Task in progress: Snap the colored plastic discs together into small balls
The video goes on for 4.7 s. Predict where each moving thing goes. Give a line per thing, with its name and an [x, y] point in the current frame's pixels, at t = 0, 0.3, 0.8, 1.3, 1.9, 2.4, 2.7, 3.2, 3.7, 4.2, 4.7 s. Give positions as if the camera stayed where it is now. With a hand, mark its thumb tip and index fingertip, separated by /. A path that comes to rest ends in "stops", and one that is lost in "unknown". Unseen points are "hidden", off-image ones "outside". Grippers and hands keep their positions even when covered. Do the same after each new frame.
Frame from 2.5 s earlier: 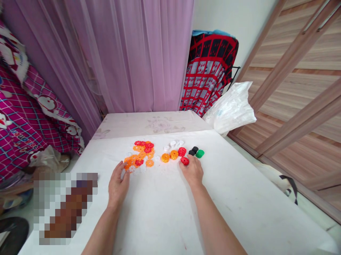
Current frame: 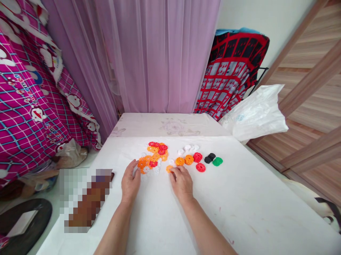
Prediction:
left hand: [138, 169]/[138, 163] [138, 170]/[139, 163] [139, 170]/[141, 162] [139, 169]/[141, 162] [139, 169]/[141, 162] [139, 169]/[140, 162] [134, 169]/[135, 162] [132, 169]/[133, 162] [128, 168]/[129, 162] [131, 167]/[132, 161] [132, 167]/[133, 161]
right hand: [172, 173]/[170, 172] [173, 173]/[170, 170] [175, 160]/[174, 160] [172, 161]/[171, 160] [177, 151]/[173, 152] [172, 161]/[168, 161] [167, 178]/[161, 178] [170, 175]/[168, 173] [157, 173]/[154, 168] [161, 164]/[158, 162] [158, 160]/[153, 155]

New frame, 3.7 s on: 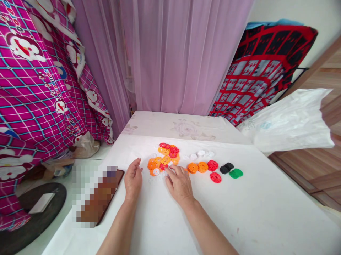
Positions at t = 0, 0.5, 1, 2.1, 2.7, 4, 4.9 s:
orange plastic disc: hidden hidden [168, 156] [205, 163] [204, 166] stops
orange plastic disc: hidden hidden hidden [175, 160] [175, 160] [178, 158] [186, 169]
right hand: [168, 176]/[165, 170] [172, 167]/[169, 164] [169, 162]/[163, 156] [206, 168]/[202, 155] [202, 163]/[198, 157] [177, 162]/[180, 158] [186, 173]/[186, 162]

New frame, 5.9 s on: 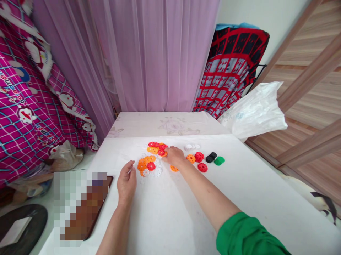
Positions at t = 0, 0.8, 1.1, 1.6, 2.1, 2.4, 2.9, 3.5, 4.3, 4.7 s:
orange plastic disc: [165, 154] [175, 158] [175, 167] [175, 167] [174, 165] [171, 166] [188, 173] [187, 169] stops
left hand: [134, 168]/[133, 162] [133, 168]/[133, 162] [133, 168]/[133, 161] [133, 168]/[133, 162] [133, 168]/[133, 162] [133, 168]/[133, 162] [133, 168]/[133, 161] [133, 167]/[133, 161] [149, 171]/[147, 164] [155, 171]/[153, 166]
right hand: [164, 157]/[166, 154] [178, 156]/[175, 157] [177, 164]/[173, 164] [178, 171]/[173, 167] [176, 169]/[173, 167] [173, 170]/[172, 167] [190, 176]/[187, 171] [187, 172]/[188, 170] [187, 176]/[184, 176] [186, 180]/[184, 182]

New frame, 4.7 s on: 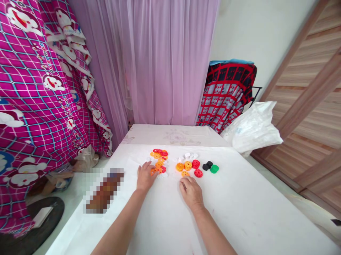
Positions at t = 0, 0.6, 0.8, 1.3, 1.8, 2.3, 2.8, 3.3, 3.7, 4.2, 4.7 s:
orange plastic disc: [153, 171] [174, 180] [182, 177] [186, 173] [185, 174] [186, 175] [186, 175] [186, 175] [186, 175] hidden hidden
orange plastic disc: hidden hidden hidden hidden hidden hidden [161, 160] [161, 160] [162, 158] [188, 174] [186, 172]
left hand: [157, 172]/[156, 169] [169, 180]/[169, 182] [167, 177]/[167, 177] [153, 170]/[152, 168] [143, 166]/[142, 164] stops
right hand: [182, 182]/[180, 184] [178, 183]/[176, 184] [186, 179]/[184, 182] [190, 175]/[189, 181] [186, 177]/[190, 173] [186, 177]/[186, 175] [179, 175]/[176, 176] [161, 162]/[164, 160] [162, 161]/[164, 155] [189, 178]/[192, 172] [187, 176]/[189, 171]

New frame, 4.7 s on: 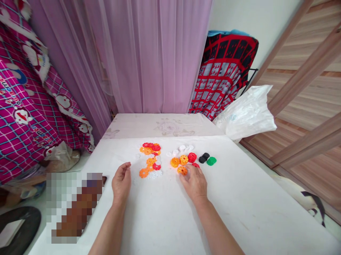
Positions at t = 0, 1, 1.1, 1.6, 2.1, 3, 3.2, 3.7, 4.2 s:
orange plastic disc: [151, 161] [151, 161] [152, 161] [154, 162] [186, 166] [181, 170] stops
orange plastic disc: hidden hidden hidden [149, 161] [149, 161] [149, 161] [149, 160] [150, 160] [187, 171]
right hand: [183, 173]/[185, 166] [155, 160]/[158, 156] [155, 160]/[158, 155] [154, 161]/[158, 155] [185, 169]/[188, 157] [162, 166]/[160, 167] [150, 162]/[153, 161] [149, 165]/[152, 157] [186, 174]/[190, 168]

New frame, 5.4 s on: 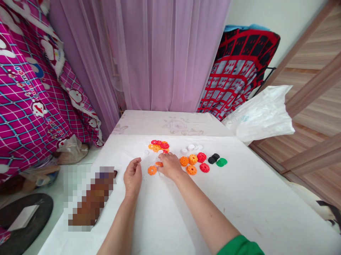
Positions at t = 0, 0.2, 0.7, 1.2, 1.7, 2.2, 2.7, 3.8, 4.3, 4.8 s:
orange plastic disc: [159, 164] [160, 164] [197, 167] [192, 168] [192, 169] [191, 169] [191, 169] [191, 169] hidden hidden
orange plastic disc: hidden hidden hidden hidden hidden hidden [165, 151] [193, 158] [192, 169] [192, 169]
red plastic disc: hidden hidden [154, 142] [154, 142] [154, 142] [153, 142] [148, 147] stops
red plastic disc: hidden hidden hidden hidden [159, 142] [157, 144] [155, 152] stops
right hand: [158, 166]/[159, 160] [157, 165]/[158, 164] [199, 163]/[198, 163] [196, 165]/[194, 165] [178, 152]/[174, 151] [149, 150]/[151, 144] [160, 159]/[159, 162] [195, 156]/[194, 155] [197, 166]/[197, 168] [196, 179]/[194, 181]

